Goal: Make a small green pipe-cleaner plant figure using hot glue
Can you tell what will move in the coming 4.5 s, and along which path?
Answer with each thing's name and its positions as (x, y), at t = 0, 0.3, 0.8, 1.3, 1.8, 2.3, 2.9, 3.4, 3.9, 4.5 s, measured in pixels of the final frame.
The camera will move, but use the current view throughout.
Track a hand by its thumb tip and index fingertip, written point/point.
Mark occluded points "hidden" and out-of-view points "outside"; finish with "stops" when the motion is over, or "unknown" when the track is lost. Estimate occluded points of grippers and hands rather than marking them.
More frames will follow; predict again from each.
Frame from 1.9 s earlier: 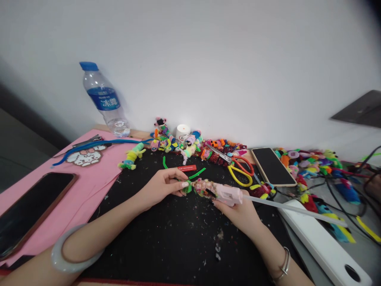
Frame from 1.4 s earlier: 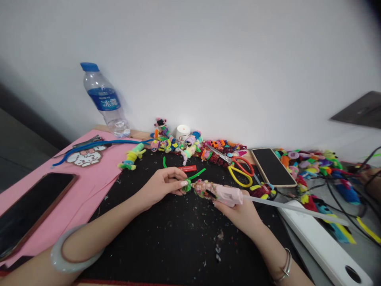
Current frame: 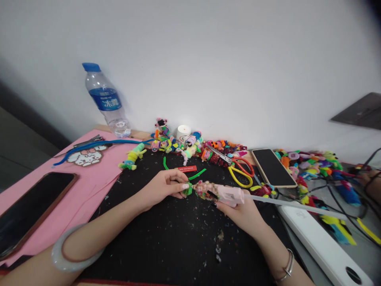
pink hot glue gun: (223, 193) (222, 195) (221, 195) (222, 194) (223, 192) (221, 188) (218, 187) (217, 181) stops
green pipe-cleaner plant figure: (188, 190) (188, 187) (188, 190) (187, 188) (187, 188) (179, 168) (180, 169) (179, 168) (180, 169) (187, 181)
short green pipe-cleaner piece: hidden hidden hidden hidden hidden (184, 186) (184, 186) (184, 186) (188, 184) (194, 186)
left hand: (189, 186)/(188, 183) (189, 183)/(187, 182) (189, 185)/(187, 183) (189, 184)/(187, 183) (188, 184)/(186, 181) (177, 166)/(177, 164) (178, 167)/(177, 164) (177, 166)/(177, 163) (179, 168)/(178, 164) (188, 179)/(188, 176)
right hand: (216, 201)/(216, 201) (216, 203)/(216, 203) (215, 202)/(214, 201) (216, 203)/(212, 196) (216, 202)/(214, 200) (224, 195)/(221, 185) (232, 200)/(226, 185) (198, 190)/(193, 186) (193, 186)/(189, 185) (204, 186)/(199, 187)

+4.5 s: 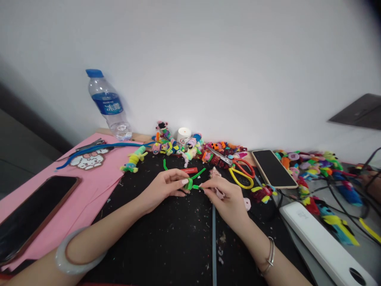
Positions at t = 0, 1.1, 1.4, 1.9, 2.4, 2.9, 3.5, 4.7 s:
green pipe-cleaner plant figure: (189, 184) (192, 194) (193, 195) (193, 196) (192, 197) (193, 191) (193, 193) (186, 177)
short green pipe-cleaner piece: (196, 188) (194, 193) (196, 194) (194, 196) (195, 194) (195, 190) (195, 192) hidden
left hand: (189, 181)/(190, 178) (194, 190)/(191, 185) (194, 191)/(191, 187) (194, 192)/(192, 188) (193, 198)/(193, 190) (193, 191)/(192, 184) (193, 194)/(190, 187) (184, 176)/(186, 172)
right hand: (206, 188)/(200, 189) (201, 192)/(196, 193) (201, 193)/(196, 193) (200, 193)/(196, 195) (199, 194)/(194, 192) (203, 194)/(204, 201) (201, 195)/(202, 202) (227, 192)/(219, 175)

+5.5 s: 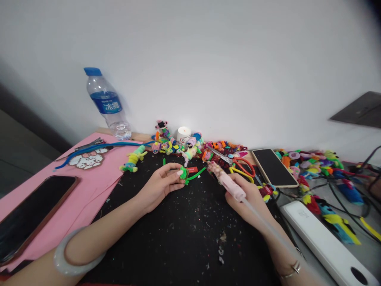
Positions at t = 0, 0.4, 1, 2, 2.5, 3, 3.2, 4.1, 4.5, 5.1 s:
pink hot glue gun: (228, 183) (223, 192) (224, 191) (222, 193) (223, 193) (223, 194) (224, 192) (223, 194) (221, 195) (220, 195)
green pipe-cleaner plant figure: (184, 173) (187, 181) stops
left hand: (182, 173)/(182, 168) (187, 180)/(187, 174) stops
right hand: (227, 193)/(224, 186) (217, 202)/(221, 204) (217, 197)/(216, 196) (215, 201)/(213, 198) (215, 202)/(215, 199) (216, 202)/(216, 201) (217, 200)/(217, 200) (216, 201)/(220, 204) (215, 204)/(220, 206) (215, 204)/(219, 207)

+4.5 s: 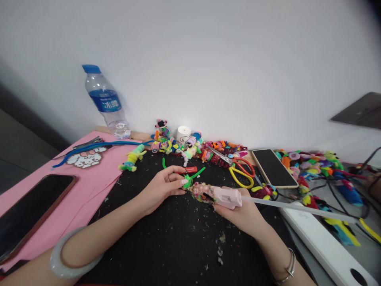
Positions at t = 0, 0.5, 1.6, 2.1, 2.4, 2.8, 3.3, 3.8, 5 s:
pink hot glue gun: (221, 195) (220, 195) (222, 194) (216, 184) (213, 186) (214, 181) stops
green pipe-cleaner plant figure: (188, 182) (188, 182) (184, 176) (178, 169) (182, 172) (185, 178) (188, 182) (186, 178) (194, 193)
short green pipe-cleaner piece: hidden hidden hidden (184, 182) (184, 182) (186, 186) (189, 190) (196, 198) (198, 197)
left hand: (187, 180)/(187, 173) (187, 180)/(187, 172) (184, 175)/(183, 167) (178, 168)/(176, 162) (182, 172)/(180, 164) (184, 177)/(183, 168) (187, 180)/(186, 172) (185, 176)/(184, 170) (195, 192)/(194, 187)
right hand: (214, 204)/(219, 206) (215, 204)/(218, 208) (215, 202)/(219, 202) (224, 193)/(221, 180) (224, 196)/(219, 179) (209, 197)/(202, 190) (196, 201)/(190, 187) (198, 199)/(194, 200) (204, 198)/(201, 200)

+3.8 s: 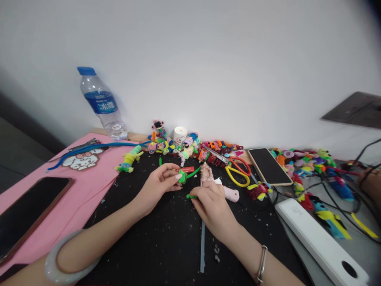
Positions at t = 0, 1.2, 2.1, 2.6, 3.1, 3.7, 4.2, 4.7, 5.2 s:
green pipe-cleaner plant figure: (182, 177) (190, 192) (191, 189) (193, 189) (191, 186) (191, 187) (191, 188) stops
left hand: (181, 176)/(180, 170) (191, 191)/(190, 186) (190, 190)/(188, 182) (191, 193)/(192, 180) (189, 187)/(191, 182) (189, 187)/(190, 182) (190, 189)/(190, 184) stops
right hand: (194, 198)/(191, 199) (200, 197)/(197, 199) (204, 193)/(202, 193) (202, 196)/(199, 198) (205, 194)/(195, 187) (203, 195)/(196, 190) (201, 194)/(193, 188) (201, 194)/(193, 190) (201, 195)/(194, 192)

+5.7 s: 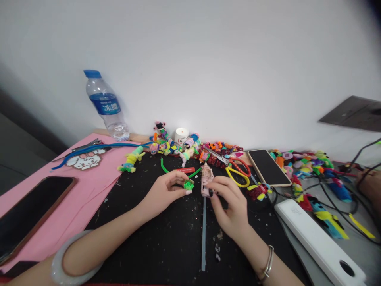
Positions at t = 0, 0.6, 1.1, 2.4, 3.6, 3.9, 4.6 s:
green pipe-cleaner plant figure: (189, 185) (183, 184) (181, 177) (182, 174) (182, 174) (182, 175) (182, 177)
red and yellow scissors: (229, 164) (229, 164) (238, 160) (213, 193) (216, 190) (212, 195) (210, 198)
left hand: (191, 192)/(189, 182) (189, 189)/(179, 181) (187, 183)/(176, 177) (185, 182)/(177, 174) (184, 180)/(177, 173) (184, 182)/(176, 175) (184, 183)/(177, 177)
right hand: (215, 193)/(206, 186) (239, 175)/(234, 163) (243, 172)/(244, 161) (215, 201)/(215, 194) (213, 194)/(221, 196) (210, 200)/(218, 198) (207, 205)/(216, 205)

